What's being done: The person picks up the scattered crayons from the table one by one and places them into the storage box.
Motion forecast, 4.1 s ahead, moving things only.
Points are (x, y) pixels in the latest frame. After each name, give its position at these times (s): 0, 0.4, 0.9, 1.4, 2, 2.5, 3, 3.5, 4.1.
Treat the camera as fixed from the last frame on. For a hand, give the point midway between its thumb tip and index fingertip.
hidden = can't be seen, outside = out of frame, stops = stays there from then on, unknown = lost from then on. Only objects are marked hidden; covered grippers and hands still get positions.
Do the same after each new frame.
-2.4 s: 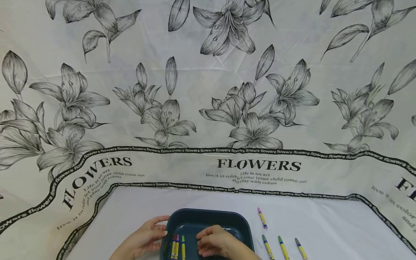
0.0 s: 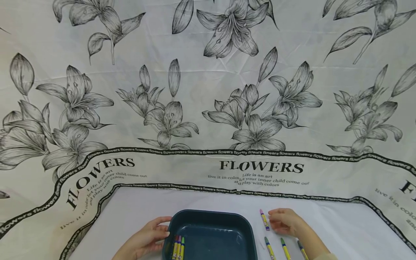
pink-purple crayon with yellow wrapper: (265, 220) (265, 220) (265, 220) (265, 219) (263, 216) (260, 214) (254, 212) (250, 211) (247, 209)
right hand: (274, 216) (273, 219) (269, 220) (269, 220) (267, 216) (264, 212) (258, 210) (252, 209) (250, 206)

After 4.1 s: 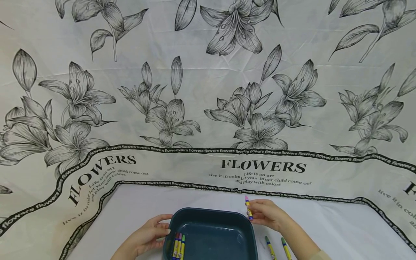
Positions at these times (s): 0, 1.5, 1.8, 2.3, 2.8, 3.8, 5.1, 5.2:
pink-purple crayon with yellow wrapper: (248, 209) (226, 218) (221, 225) (217, 235) (215, 238) (190, 250) stops
right hand: (251, 205) (229, 215) (225, 223) (221, 232) (219, 235) (222, 223) (258, 208) (261, 209)

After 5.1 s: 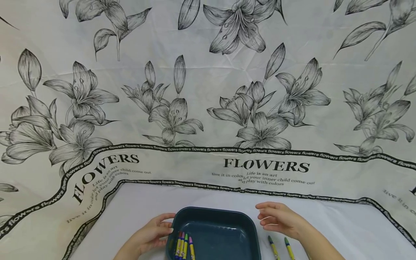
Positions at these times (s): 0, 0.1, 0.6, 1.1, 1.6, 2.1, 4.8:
right hand: (261, 208) (265, 209) (274, 211) (285, 217) (293, 223) (302, 228) (303, 241)

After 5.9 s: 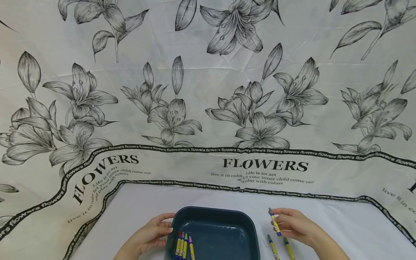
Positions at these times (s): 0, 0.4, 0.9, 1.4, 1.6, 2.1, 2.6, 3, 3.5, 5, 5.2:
gray crayon with yellow wrapper: (275, 222) (266, 219) (254, 218) (244, 220) (240, 220) (230, 222) (218, 231) (212, 237) (212, 240) (195, 248) (195, 248)
right hand: (276, 216) (267, 211) (255, 210) (246, 212) (242, 212) (232, 215) (221, 223) (216, 231) (215, 234) (242, 212) (246, 211)

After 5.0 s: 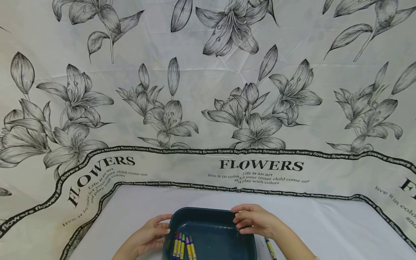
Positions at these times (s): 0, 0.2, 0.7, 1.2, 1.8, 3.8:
right hand: (239, 212) (243, 212) (252, 213) (262, 217) (275, 223) (291, 242)

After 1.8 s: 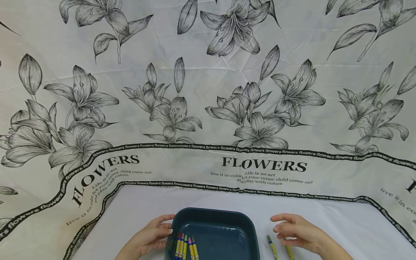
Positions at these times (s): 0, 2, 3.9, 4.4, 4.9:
green crayon with yellow wrapper: (289, 249) (289, 249) (283, 241) (275, 234) (268, 231)
right hand: (278, 223) (294, 242) (285, 236) (277, 230) unknown

